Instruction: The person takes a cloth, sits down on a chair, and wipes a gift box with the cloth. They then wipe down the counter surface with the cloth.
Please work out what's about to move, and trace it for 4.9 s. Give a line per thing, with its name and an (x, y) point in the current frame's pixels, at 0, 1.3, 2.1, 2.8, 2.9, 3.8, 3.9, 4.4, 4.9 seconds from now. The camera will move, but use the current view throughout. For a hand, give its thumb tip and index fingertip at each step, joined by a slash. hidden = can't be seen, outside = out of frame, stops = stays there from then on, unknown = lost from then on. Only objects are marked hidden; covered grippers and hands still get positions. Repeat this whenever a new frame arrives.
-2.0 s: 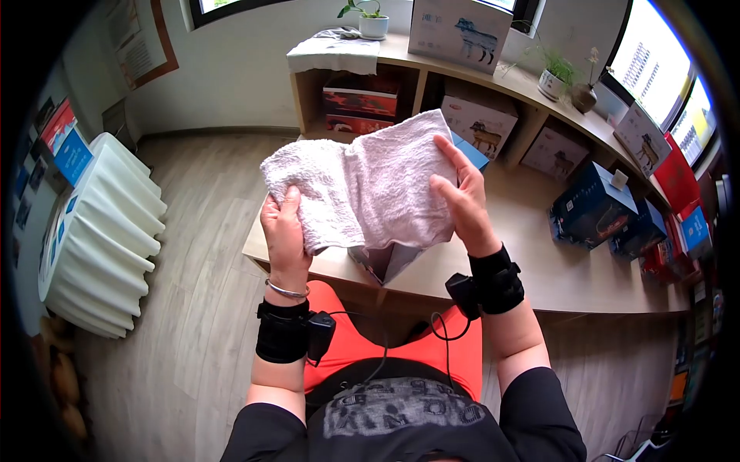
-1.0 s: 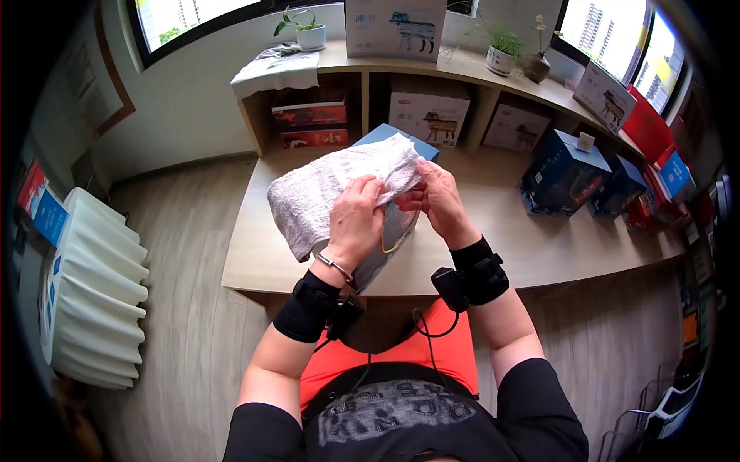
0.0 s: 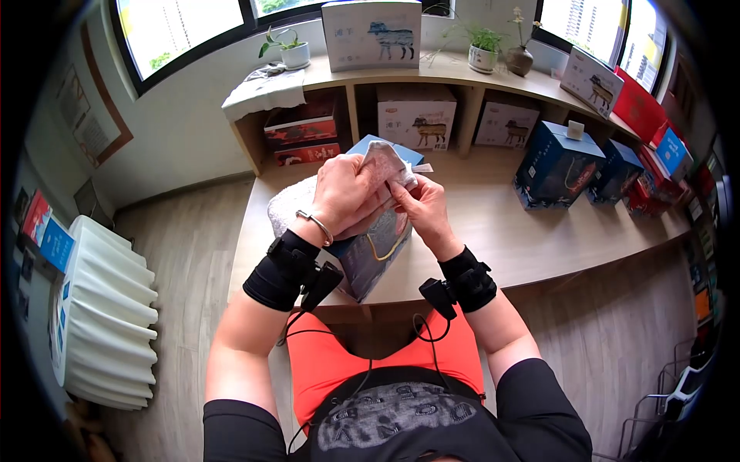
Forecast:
pale pink striped towel: (364, 191) (344, 197) (297, 203) (214, 256) (212, 270) (295, 301) (292, 301) (308, 313) (289, 315)
left hand: (370, 162)/(366, 169) (349, 198)/(346, 185) (215, 136)/(223, 139) (126, 187)/(135, 191) (146, 202)/(152, 210) (277, 261)/(279, 254) (282, 266)/(282, 257) (277, 272)/(286, 271) (223, 272)/(237, 268)
right hand: (392, 183)/(390, 187) (356, 198)/(348, 211) (422, 205)/(416, 220) (299, 214)/(307, 231) (276, 229)/(286, 243) (296, 259)/(287, 242) (299, 263)/(289, 248) (341, 283)/(341, 281) (383, 308)/(377, 301)

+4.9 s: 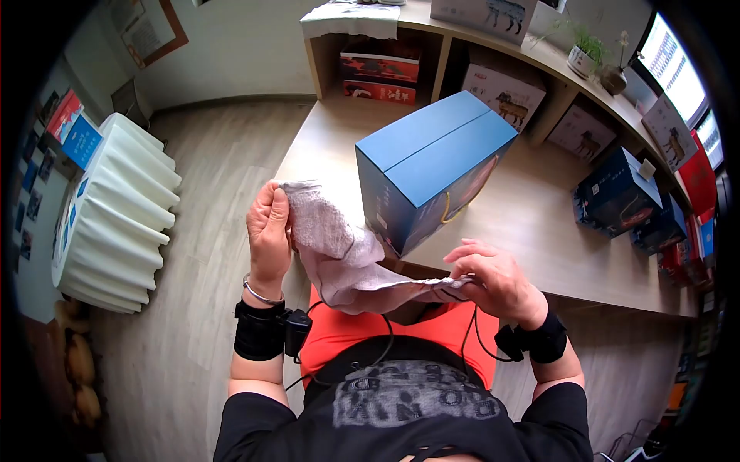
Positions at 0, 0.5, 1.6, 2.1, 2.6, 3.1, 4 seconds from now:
pale pink striped towel: (353, 263) (359, 283) (388, 234) (331, 229) (393, 227) (444, 191) (440, 247)
left hand: (280, 191)/(299, 190) (320, 220)/(336, 231) (389, 232)/(383, 229) (209, 165)/(221, 164) (321, 128)/(341, 135) (392, 106)/(397, 115) (430, 185)/(428, 168)
right hand: (457, 282)/(457, 273) (373, 271)/(374, 269) (384, 260)/(390, 252) (483, 261)/(495, 259) (420, 240)/(414, 205) (498, 165)/(507, 157) (464, 185)/(457, 150)

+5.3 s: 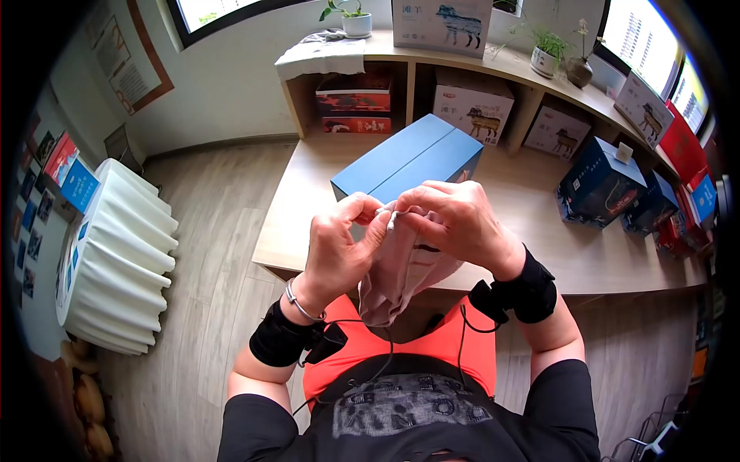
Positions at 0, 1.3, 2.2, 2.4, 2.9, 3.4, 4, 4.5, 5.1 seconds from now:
pale pink striped towel: (395, 268) (285, 160) (370, 162) (374, 150) (394, 165) (391, 174) (380, 195) (395, 226) (380, 217)
left hand: (389, 211)/(384, 213) (184, 61)/(217, 48) (323, 39)/(323, 43) (316, 32)/(319, 36) (308, 38)/(314, 44) (289, 44)/(301, 47) (249, 117)/(297, 106) (343, 194)/(358, 177) (320, 164)/(330, 144)
right hand: (407, 216)/(402, 208) (386, 272)/(388, 247) (413, 170)/(424, 155) (447, 138)/(443, 135) (431, 188)/(422, 182) (458, 177)/(437, 178) (452, 203)/(419, 200) (451, 171)/(424, 159) (441, 153)/(423, 153)

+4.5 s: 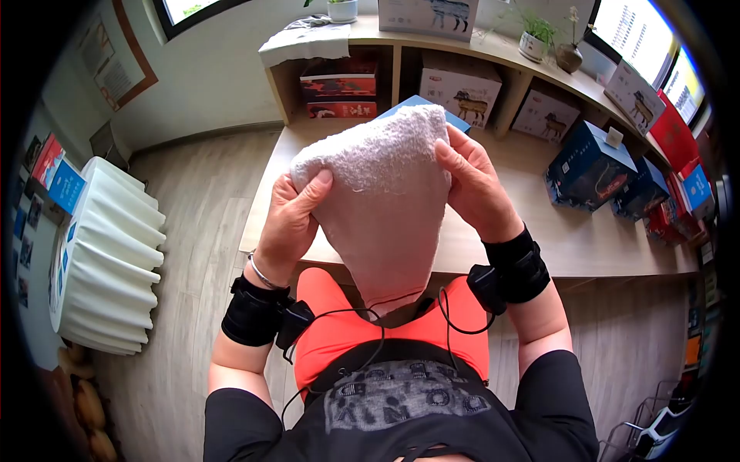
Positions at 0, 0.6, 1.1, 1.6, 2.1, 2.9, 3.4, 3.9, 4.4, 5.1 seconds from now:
pale pink striped towel: (382, 202) (365, 192) (381, 200) (361, 188) (343, 190) (345, 186) (339, 196) (355, 200) (343, 187) (347, 195)
left hand: (327, 170)/(342, 153) (302, 137)/(312, 119) (321, 178)/(340, 156) (290, 167)/(299, 137) (292, 166)/(297, 133) (284, 145)/(283, 112) (286, 150)/(268, 113) (310, 173)/(313, 131) (282, 156)/(303, 131) (256, 150)/(303, 140)
right hand: (438, 144)/(410, 133) (427, 125)/(409, 127) (419, 104)/(396, 113) (427, 115)/(416, 125) (422, 143)/(416, 150) (421, 127)/(406, 118) (389, 170)/(379, 129) (393, 165)/(386, 122) (415, 137)/(409, 117) (386, 203)/(372, 202)

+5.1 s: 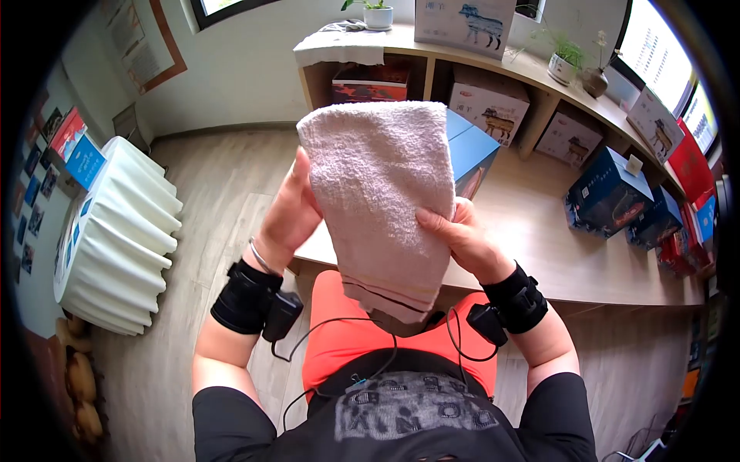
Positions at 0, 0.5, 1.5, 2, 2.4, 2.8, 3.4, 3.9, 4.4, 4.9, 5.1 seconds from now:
pale pink striped towel: (384, 202) (383, 214) (388, 206) (386, 226) (400, 212) (514, 118) (441, 122) (450, 136) (514, 193) (421, 236) (389, 226)
blue gift box with yellow rope handle: (468, 156) (468, 156) (468, 156) (468, 156) (468, 156) (468, 156) (423, 171) (415, 177) (444, 168) (490, 163) (490, 163)
left hand: (298, 147)/(343, 143) (346, 222)/(338, 189) (342, 169)/(355, 144) (372, 213)/(375, 197) (384, 222)/(383, 198) (397, 186)/(397, 169) (401, 197)/(409, 189) (418, 209)/(409, 188) (436, 202)/(424, 160) (404, 192)/(393, 167) (307, 230)/(297, 216)
right hand: (421, 213)/(406, 211) (427, 192)/(422, 177) (441, 142)/(423, 145) (411, 238)/(394, 225) (426, 225)/(414, 209) (511, 144)/(510, 123) (451, 146)/(433, 126) (465, 169)/(445, 143) (510, 211)/(513, 196) (430, 246)/(425, 231) (396, 252)/(385, 232)

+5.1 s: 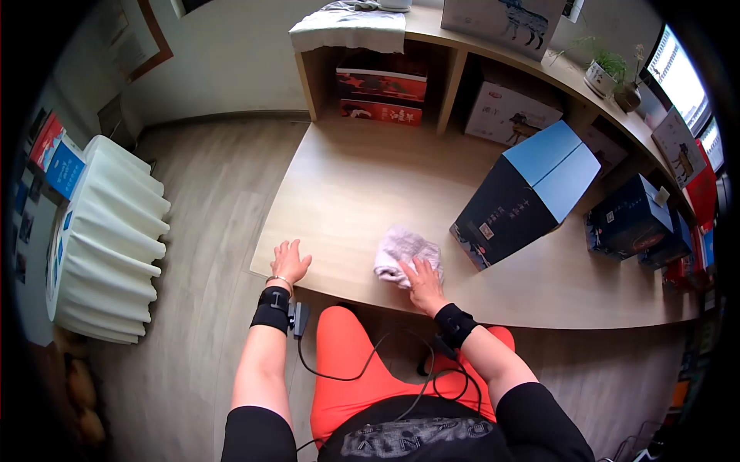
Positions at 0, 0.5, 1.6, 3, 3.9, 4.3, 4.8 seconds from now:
pale pink striped towel: (406, 256) (386, 144) (297, 138) (380, 141) (351, 163) (351, 254) (314, 193)
left hand: (308, 259)/(295, 240) (289, 241)/(276, 225) (287, 244)/(270, 228) (276, 241)/(257, 237) stops
right hand: (412, 286)/(401, 263) (379, 159)/(384, 143) (298, 156)/(293, 143) (379, 160)/(379, 142) (349, 188)/(345, 164) (367, 269)/(347, 253) (319, 209)/(306, 191)

